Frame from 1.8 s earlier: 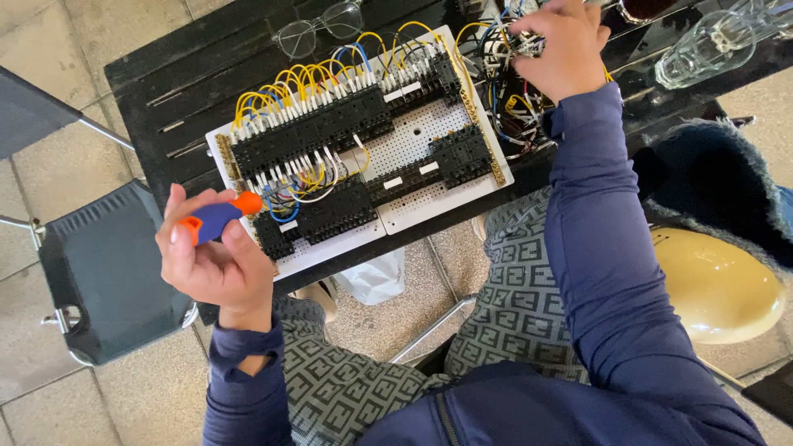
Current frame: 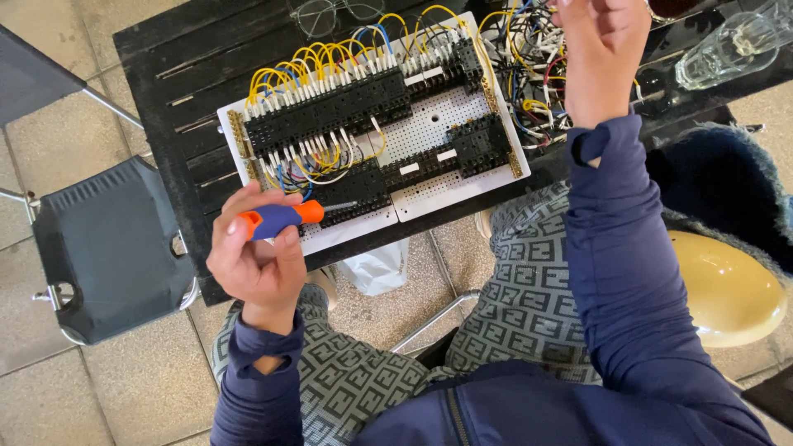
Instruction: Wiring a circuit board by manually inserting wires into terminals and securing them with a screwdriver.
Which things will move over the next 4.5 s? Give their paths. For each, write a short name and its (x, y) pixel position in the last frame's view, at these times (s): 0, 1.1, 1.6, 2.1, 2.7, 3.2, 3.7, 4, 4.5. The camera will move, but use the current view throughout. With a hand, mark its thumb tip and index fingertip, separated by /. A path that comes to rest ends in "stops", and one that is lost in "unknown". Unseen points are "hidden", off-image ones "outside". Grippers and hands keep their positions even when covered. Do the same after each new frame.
orange and blue screwdriver: (290, 217) (249, 104) (290, 101) (288, 92) (292, 102) (286, 95) (284, 103) (289, 97) (273, 83)
black wire with white ends: (556, 12) (340, 145) hidden hidden hidden hidden hidden hidden hidden
left hand: (283, 232)/(241, 218) (255, 110)/(234, 83) (307, 102)/(283, 60) (303, 90)/(282, 50) (318, 89)/(287, 53) (299, 88)/(281, 52) (301, 91)/(277, 55) (295, 98)/(279, 54) (304, 87)/(286, 62)
right hand: outside (344, 146)/(343, 142) (349, 144)/(351, 153) (347, 150)/(361, 166) stops

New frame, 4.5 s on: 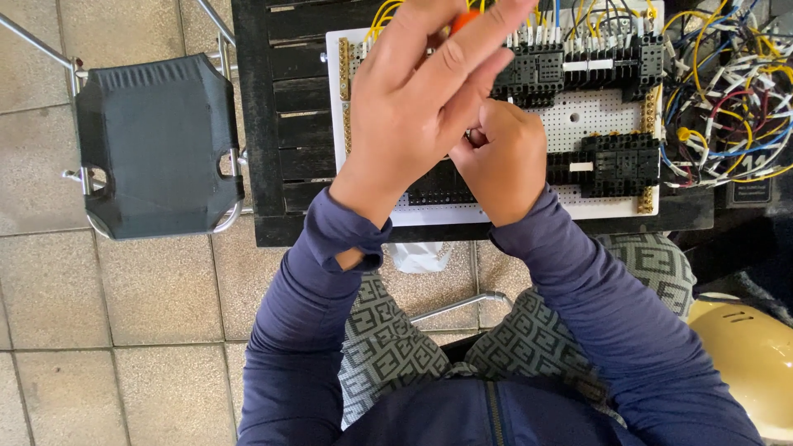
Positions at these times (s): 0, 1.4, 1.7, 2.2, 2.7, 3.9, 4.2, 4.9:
orange and blue screwdriver: (463, 30) (473, 62) (460, 59) (485, 44) (485, 62) (461, 62) (470, 58) (462, 52)
black wire with white ends: hidden hidden hidden hidden hidden (482, 135) (489, 127) (516, 115)
left hand: (490, 44)/(506, 8) (508, 58)/(497, 15) (486, 50)/(474, 5) (476, 48)/(503, 6) (511, 61)/(516, 5) (465, 67)/(476, 14) (475, 63)/(494, 10) (474, 68)/outside
right hand: (464, 125)/(490, 148) (469, 122)/(485, 141) (460, 119)/(476, 136) (463, 116)/(476, 134) (462, 117)/(474, 129) (507, 136)/(507, 131) (518, 129)/(512, 130) (538, 97)/(584, 77)

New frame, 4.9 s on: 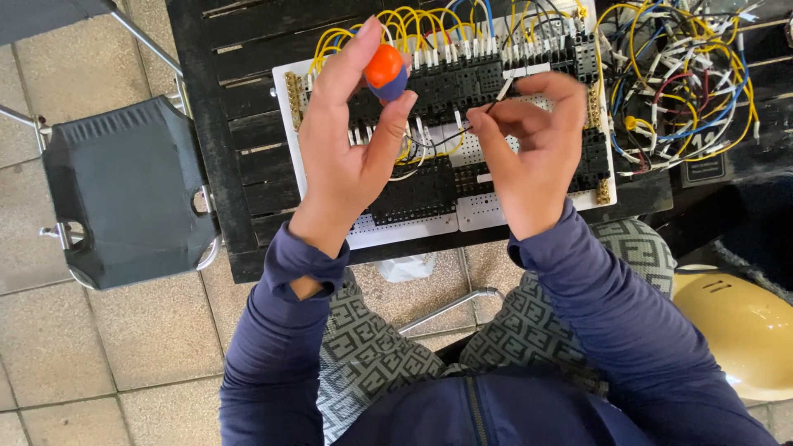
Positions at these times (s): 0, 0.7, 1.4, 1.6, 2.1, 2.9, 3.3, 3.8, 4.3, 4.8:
orange and blue screwdriver: (390, 84) (400, 89) (422, 91) (415, 88) (434, 101) (440, 114) stops
black wire with white ends: (458, 133) (451, 152) (450, 152) (444, 150) (438, 151) hidden hidden hidden hidden hidden
left hand: (405, 97)/(375, 35) (413, 99)/(388, 54) (432, 104)/(412, 58) (425, 106)/(402, 55) (439, 116)/(439, 71) (448, 128)/(446, 87) (448, 128)/(446, 88) (453, 125)/(446, 85) stops
right hand: (476, 113)/(514, 91) (479, 138)/(484, 151) (463, 135)/(475, 148) (457, 138)/(468, 153) (451, 142)/(471, 163) (448, 139)/(461, 162) (444, 140)/(455, 154) (448, 143)/(461, 162) (442, 136)/(460, 156) (443, 134)/(457, 152)

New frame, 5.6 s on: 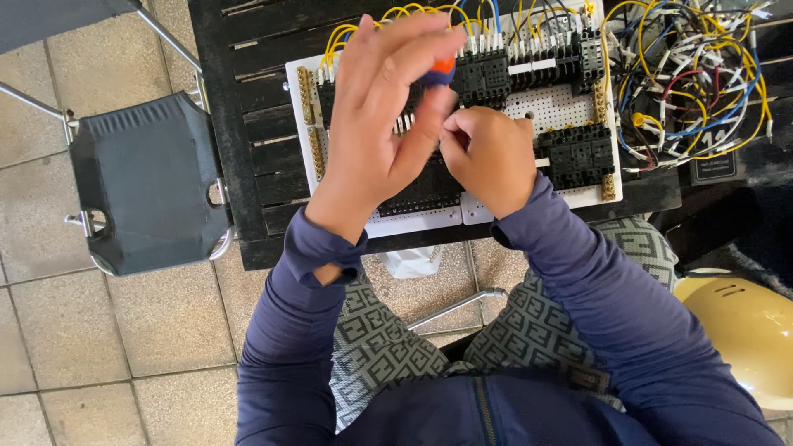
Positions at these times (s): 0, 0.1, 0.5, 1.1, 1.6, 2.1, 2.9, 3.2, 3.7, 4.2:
orange and blue screwdriver: (437, 76) (434, 88) (448, 96) (379, 72) (380, 72) (391, 88) (411, 68) (422, 52) (392, 80) (394, 86)
left hand: (445, 91)/(455, 43) (455, 86)/(456, 53) (459, 95)/(475, 65) (391, 78)/(376, 32) (387, 78)/(378, 29) (429, 74)/(406, 24) (430, 50)/(435, 14) (426, 63)/outside (428, 59)/(408, 15) (437, 71)/(417, 25)
right hand: (447, 134)/(451, 140) (447, 132)/(457, 147) (448, 128)/(467, 147) (453, 135)/(456, 147) (410, 214)/(416, 147) (412, 216)/(414, 148) (413, 216)/(414, 148) (412, 217)/(416, 152) (705, 18)/(691, 29) (681, 86)/(674, 89)

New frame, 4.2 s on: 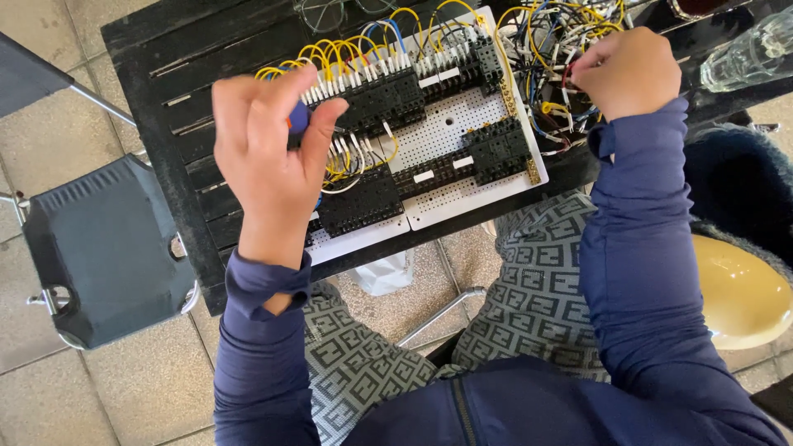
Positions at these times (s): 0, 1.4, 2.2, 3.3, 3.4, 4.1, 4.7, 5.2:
orange and blue screwdriver: (297, 120) (294, 111) (296, 108) (300, 110) (301, 107) (292, 88) (320, 108) (303, 102)
yellow wire with white ends: hidden (358, 159) (376, 149) (374, 166) (374, 166) (360, 160) (368, 165) (375, 169)
left hand: (335, 101)/(303, 65) (323, 107)/(293, 58) (333, 105)/(287, 59) (314, 109)/(295, 63) (315, 107)/(291, 61) (301, 89)/(287, 50) (338, 110)/(321, 63) (313, 103)/(303, 67)
right hand: (581, 73)/(576, 77) (367, 161)/(364, 164) (366, 152)/(370, 149) (364, 163)/(376, 174) (365, 162)/(378, 174) (360, 158)/(374, 170) (365, 160)/(372, 170) (379, 138)/(392, 130)

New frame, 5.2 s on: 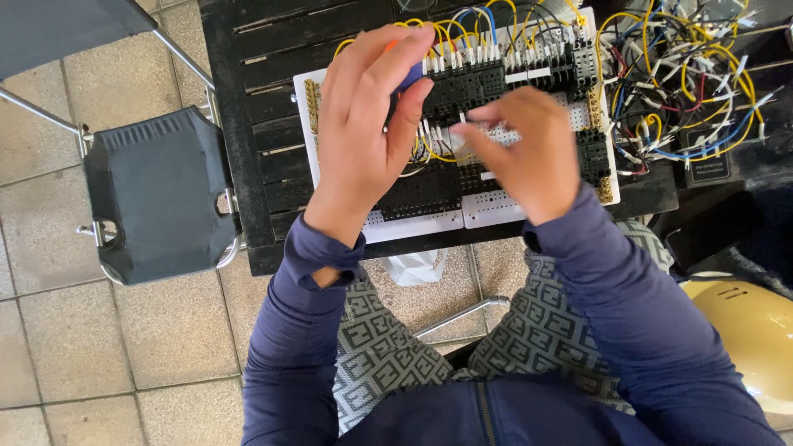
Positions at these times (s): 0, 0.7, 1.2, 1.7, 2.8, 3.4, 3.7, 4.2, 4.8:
orange and blue screwdriver: (409, 77) (419, 91) (436, 84) (433, 81) (442, 89) (449, 77) stops
yellow wire with white ends: (446, 159) (454, 166) (453, 164) (459, 149) (458, 146) hidden hidden hidden hidden
left hand: (416, 79)/(421, 41) (432, 97)/(411, 54) (448, 93)/(441, 51) (459, 101)/(468, 64) (435, 93)/(455, 38) (470, 97)/(482, 64) stops
right hand: (457, 128)/(472, 121) (469, 149)/(502, 168) (463, 150)/(480, 170) (471, 144)/(482, 146) (458, 133)/(470, 135) (466, 132)/(475, 141) (463, 135)/(472, 137) (470, 131)/(478, 145) (468, 138)/(480, 148)

